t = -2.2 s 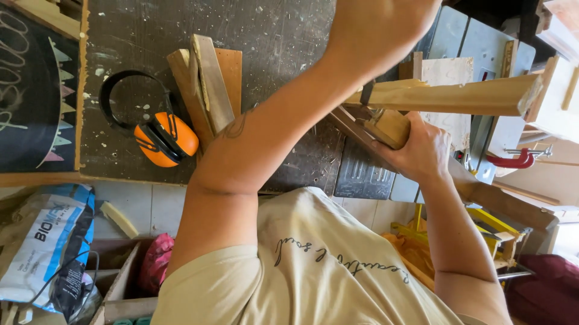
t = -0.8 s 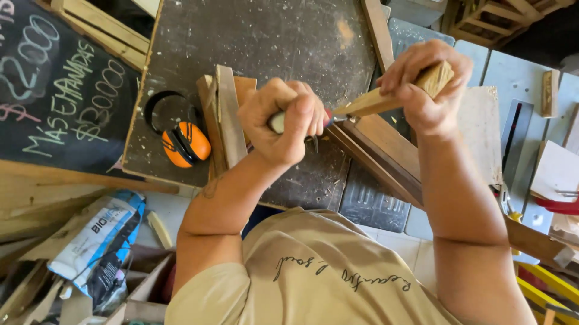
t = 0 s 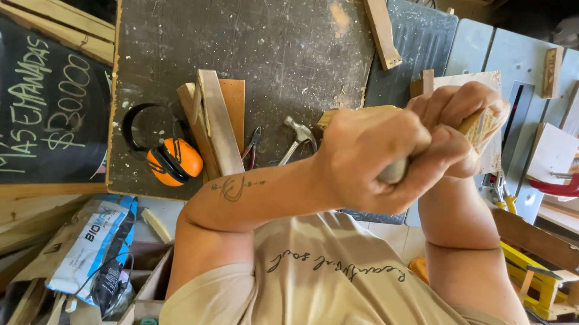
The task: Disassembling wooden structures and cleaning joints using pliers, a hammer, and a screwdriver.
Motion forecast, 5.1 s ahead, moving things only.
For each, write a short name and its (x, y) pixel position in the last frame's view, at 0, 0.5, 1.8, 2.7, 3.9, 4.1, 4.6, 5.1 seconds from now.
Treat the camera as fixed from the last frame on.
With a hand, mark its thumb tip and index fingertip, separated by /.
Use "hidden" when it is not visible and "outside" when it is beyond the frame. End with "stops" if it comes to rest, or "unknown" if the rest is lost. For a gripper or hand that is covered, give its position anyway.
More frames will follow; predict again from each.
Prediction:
chisel with red and blue handle: (391, 170) (427, 64) hidden (386, 167) (444, 43) (419, 149) (297, 191) (214, 135)
notched wooden frame with slats: (394, 112) (391, 164) (372, 110) (347, 118) (385, 154) (344, 121) (380, 133) (367, 144)
left hand: (448, 145)/(414, 169) (478, 43)/(462, 53) (517, 58)/(516, 39) (420, 155)/(445, 143) (488, 30)/(493, 15) (457, 132)/(437, 128) (296, 276)/(289, 253) (159, 115)/(178, 130)
right hand: (436, 129)/(455, 126) (457, 120)/(464, 118) (568, 98)/(546, 74) (495, 81)/(502, 93) (466, 116)/(465, 121) (466, 109)/(470, 113) (469, 109)/(471, 116) (465, 151)/(468, 150)

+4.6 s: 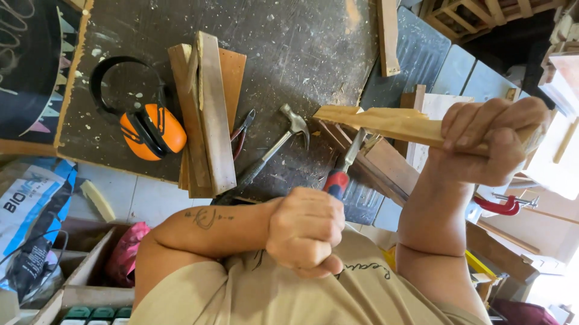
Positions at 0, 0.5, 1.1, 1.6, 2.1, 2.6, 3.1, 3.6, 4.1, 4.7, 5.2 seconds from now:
chisel with red and blue handle: (337, 182) (262, 108) (269, 74) (278, 70) (292, 69) (290, 137) (302, 64) (363, 45) (289, 57) (282, 66) (291, 73)
notched wooden frame with slats: (403, 135) (388, 145) (384, 139) (385, 138) (389, 139) (388, 142) (389, 136) stops
left hand: (337, 272)/(316, 246) (203, 70)/(213, 94) (223, 14)/(227, 42) (237, 9)/(238, 37) (278, 19)/(274, 42) (253, 187)/(247, 192) (313, 3)/(302, 33) outside/(371, 31) (266, 8)/(258, 32) outside/(236, 21) (252, 26)/(250, 43)
right hand: (496, 127)/(495, 134) (491, 165)/(492, 164) (491, 188)/(483, 179) (492, 194)/(482, 185) (494, 170)/(488, 178) (497, 171)/(488, 183) (477, 177)/(480, 170) (472, 187)/(479, 178) (471, 197)/(473, 196) (459, 204)/(464, 202) (480, 194)/(475, 191)

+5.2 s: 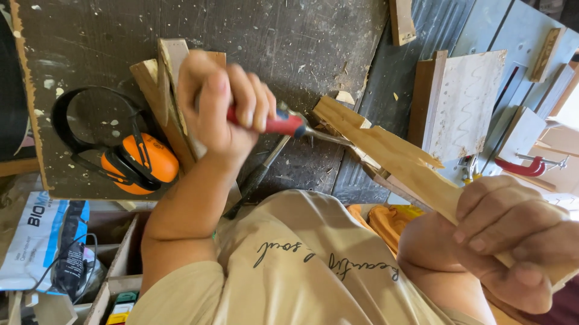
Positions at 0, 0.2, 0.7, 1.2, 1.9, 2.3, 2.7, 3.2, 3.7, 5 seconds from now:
chisel with red and blue handle: (283, 123) (283, 162) (295, 169) (298, 207) (330, 139) (351, 95) (343, 157) (282, 175) (280, 196) (385, 163)
notched wooden frame with slats: (407, 166) (406, 165) (410, 164) (413, 158) (410, 182) (410, 187) (424, 184) (404, 167) (410, 174) (429, 176)
left hand: (221, 74)/(223, 91) (220, 182)/(229, 189) (269, 198)/(264, 207) (332, 256)/(307, 240) (396, 106)/(356, 122) (415, 21)/(397, 55) (403, 109)/(351, 129) (273, 196)/(268, 195) (318, 208)/(297, 210) (442, 170)/(400, 176)
right hand: (528, 271)/(518, 254) (545, 275)/(521, 250) (546, 264)/(531, 234) (556, 212)/(541, 199) (509, 261)/(515, 240) (492, 283)/(502, 259) (519, 277)/(518, 257) (533, 242)/(524, 220) (529, 244)/(522, 221) (524, 236)/(525, 211)

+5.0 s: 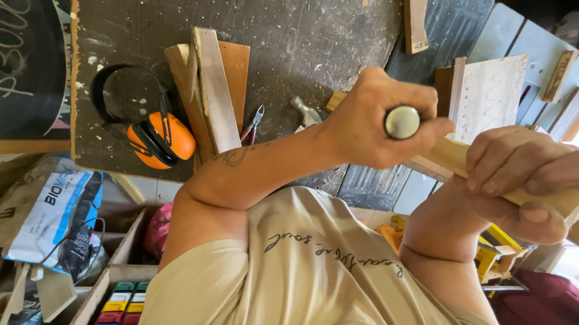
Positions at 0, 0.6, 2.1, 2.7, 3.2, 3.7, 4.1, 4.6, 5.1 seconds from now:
chisel with red and blue handle: (398, 123) (302, 116) (318, 136) (321, 113) (345, 38) (327, 135) (301, 79) (240, 109) (290, 109)
notched wooden frame with slats: (439, 155) (415, 143) (422, 138) (420, 134) (416, 138) (413, 140) (417, 142) (440, 139) (469, 135)
left hand: (451, 125)/(412, 136) (283, 128)/(279, 141) (335, 169)/(317, 167) (369, 114)/(340, 130) (394, 48)/(368, 66) (373, 139)/(349, 152) (291, 54)/(280, 76) (178, 78)/(189, 98) (333, 91)/(310, 14)
right hand: (532, 210)/(533, 188) (539, 234)/(527, 206) (542, 236)/(528, 209) (544, 237)/(525, 210) (547, 237)/(524, 207) (542, 242)/(520, 217) (568, 248)/(527, 216) unknown

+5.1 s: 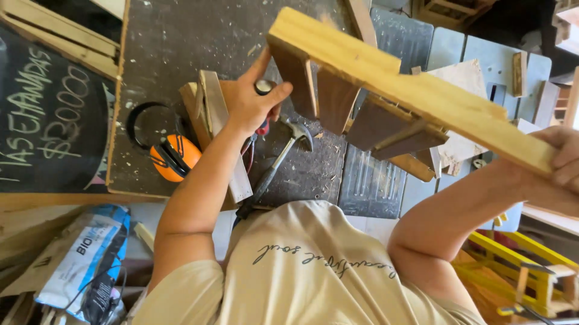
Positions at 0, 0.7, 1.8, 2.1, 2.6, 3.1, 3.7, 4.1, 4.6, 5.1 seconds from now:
chisel with red and blue handle: (263, 113) (316, 113) outside outside outside outside outside outside outside outside
notched wooden frame with slats: (403, 104) (435, 161) (431, 164) (434, 167) (431, 164) (443, 156) (437, 151) (435, 158) (438, 155) (440, 151)
left hand: (289, 89)/(269, 46) (346, 106)/(335, 91) outside outside outside outside outside outside outside outside
right hand: outside/(568, 192) (540, 241)/(512, 218) (443, 196)/(467, 167) (439, 193)/(465, 179) (433, 190)/(461, 177) (448, 177)/(467, 168) (442, 173)/(466, 166) (432, 183)/(463, 176) (441, 179)/(467, 171) (442, 175)/(469, 171)

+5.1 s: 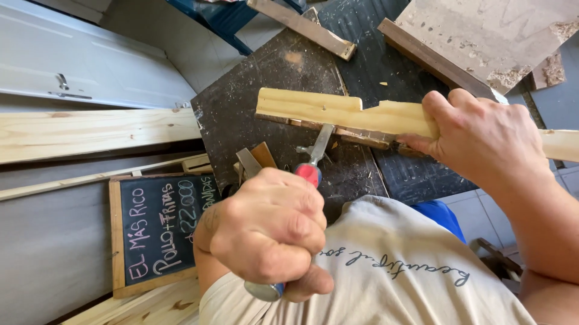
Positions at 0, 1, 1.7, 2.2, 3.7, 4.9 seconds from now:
chisel with red and blue handle: (305, 181) (322, 112) (317, 203) (293, 213) (230, 113) (376, 148)
notched wooden frame with slats: (385, 122) (393, 132) (380, 119) (378, 132) (374, 141) (384, 127)
left hand: (326, 290)/(299, 263) (408, 120)/(367, 116) (343, 317)/(311, 294) (293, 313)/(269, 290) (148, 117)/(146, 130) (467, 135)/(408, 133)
right hand: (402, 143)/(446, 116) (399, 150)/(442, 126) (399, 138)/(439, 114) (392, 154)/(434, 127) (403, 159)/(442, 139) (402, 149)/(435, 125)

